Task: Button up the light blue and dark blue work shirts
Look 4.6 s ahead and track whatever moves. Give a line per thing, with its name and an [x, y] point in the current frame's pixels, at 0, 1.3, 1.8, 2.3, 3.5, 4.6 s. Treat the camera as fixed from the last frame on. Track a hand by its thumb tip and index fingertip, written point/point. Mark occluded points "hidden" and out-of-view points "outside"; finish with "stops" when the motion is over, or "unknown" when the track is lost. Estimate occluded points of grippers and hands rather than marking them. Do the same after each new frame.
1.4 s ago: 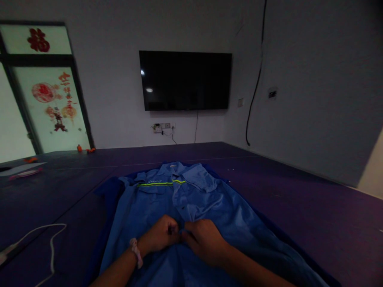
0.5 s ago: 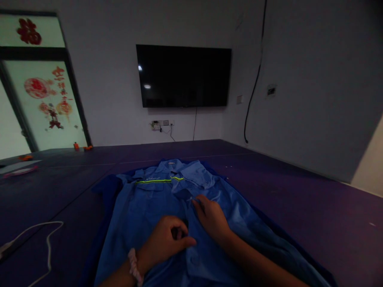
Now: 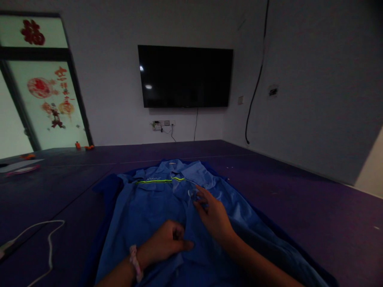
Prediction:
left hand: [196, 244]/[178, 244] [182, 223]/[176, 227] [182, 224]/[176, 227] [182, 224]/[176, 228] [184, 221]/[175, 229] [182, 216]/[172, 226]
right hand: [197, 201]/[195, 188] [185, 229]/[182, 226] [186, 231]/[183, 227] [185, 232]/[182, 229] [186, 231]/[185, 234] [183, 232]/[182, 229]

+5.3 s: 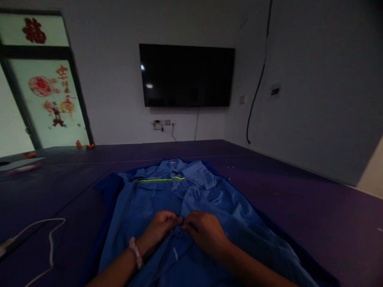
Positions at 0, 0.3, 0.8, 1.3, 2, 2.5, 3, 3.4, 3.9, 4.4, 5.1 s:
left hand: [185, 220]/[175, 228] [186, 222]/[175, 230] [186, 223]/[178, 231] [187, 226]/[179, 231] [186, 220]/[178, 229] [187, 227]/[180, 232] [190, 229]/[179, 236] [189, 232]/[183, 233] outside [169, 183]/[173, 181] [174, 181]/[175, 179]
right hand: [185, 227]/[184, 230] [186, 226]/[185, 230] [183, 230]/[186, 231] [181, 243]/[185, 231] [182, 243]/[183, 223] [182, 237]/[181, 226] [181, 240]/[187, 233] [182, 233]/[194, 233] outside unknown

